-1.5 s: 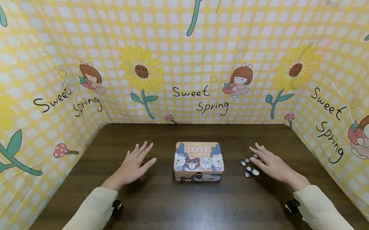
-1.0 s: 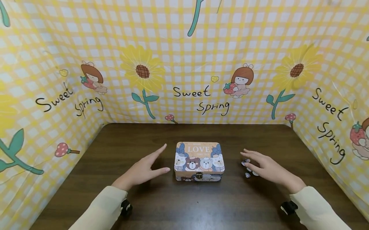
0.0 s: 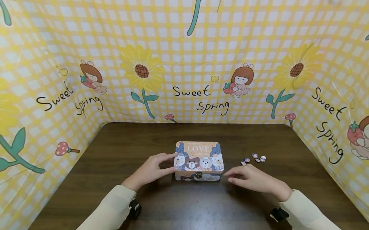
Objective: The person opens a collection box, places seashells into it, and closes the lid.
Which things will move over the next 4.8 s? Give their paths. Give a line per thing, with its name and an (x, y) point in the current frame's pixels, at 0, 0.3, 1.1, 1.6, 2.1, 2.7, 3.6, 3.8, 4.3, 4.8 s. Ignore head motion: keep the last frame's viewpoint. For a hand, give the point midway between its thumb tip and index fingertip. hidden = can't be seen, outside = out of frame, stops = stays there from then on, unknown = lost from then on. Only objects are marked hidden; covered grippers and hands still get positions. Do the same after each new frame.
left hand: (172, 161) (173, 161) (173, 161) (172, 161) (172, 162) (172, 156) (171, 148) (172, 147) (168, 140) (167, 133)
right hand: (219, 177) (211, 180) (198, 183) (194, 180) (194, 180) (194, 171) (214, 158) (217, 150) (215, 140) (214, 132)

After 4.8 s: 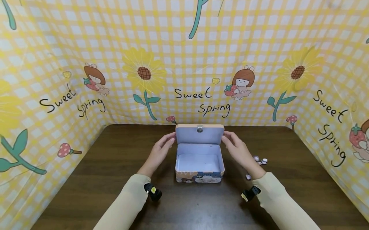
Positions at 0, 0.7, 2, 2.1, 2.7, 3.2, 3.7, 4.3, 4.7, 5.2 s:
large white seashell: (257, 174) (257, 174) (257, 174) (257, 174) (257, 174) (257, 174) (257, 174) (257, 176) (256, 174) (249, 164)
left hand: (169, 135) (171, 130) (176, 148) (176, 151) (175, 156) (175, 156) unknown
right hand: (215, 134) (213, 131) (214, 139) (214, 139) (220, 143) (234, 156) (244, 169) (247, 174) (247, 173) (241, 164)

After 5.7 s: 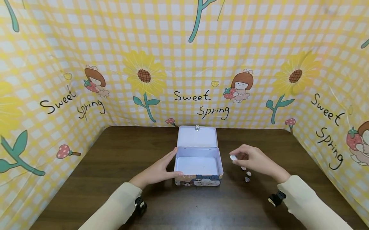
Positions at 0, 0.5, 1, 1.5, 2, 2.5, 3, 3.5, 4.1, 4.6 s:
large white seashell: (234, 157) (215, 150) (198, 148) (187, 150) (184, 152) (180, 168) stops
right hand: (224, 158) (207, 151) (191, 149) (180, 151) (178, 154) (178, 153) (181, 152) (196, 151) (217, 160) (230, 171)

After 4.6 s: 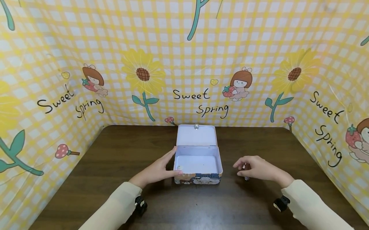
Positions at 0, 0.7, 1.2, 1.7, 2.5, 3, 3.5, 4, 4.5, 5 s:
purple seashell: (247, 178) (246, 178) (245, 177) (244, 173) (232, 156) (216, 151) (199, 149) (187, 148) (183, 149) (182, 152)
right hand: (229, 170) (236, 178) (236, 177) (235, 173) (224, 157) (208, 152) (192, 149) (180, 148) (176, 151) (177, 153)

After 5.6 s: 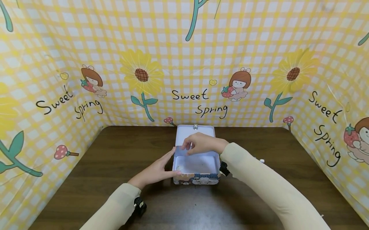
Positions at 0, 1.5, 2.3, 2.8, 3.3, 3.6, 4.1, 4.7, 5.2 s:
small white and purple seashell: (247, 170) (247, 170) (246, 171) (246, 171) (246, 171) (243, 166) (232, 156) (212, 151) (197, 152)
right hand: (179, 152) (229, 161) (237, 170) (237, 170) (237, 169) (235, 164) (223, 155) (204, 151) (191, 151)

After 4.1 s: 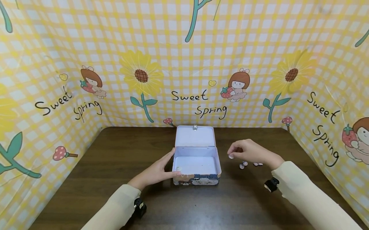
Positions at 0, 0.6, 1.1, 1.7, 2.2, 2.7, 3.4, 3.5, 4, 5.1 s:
small white and purple seashell: (231, 157) (211, 151) (197, 152) (188, 155) (187, 158) (195, 159) stops
right hand: (222, 155) (204, 151) (190, 152) (182, 155) (180, 157) (181, 155) (192, 153) (195, 153) (210, 154) (233, 166)

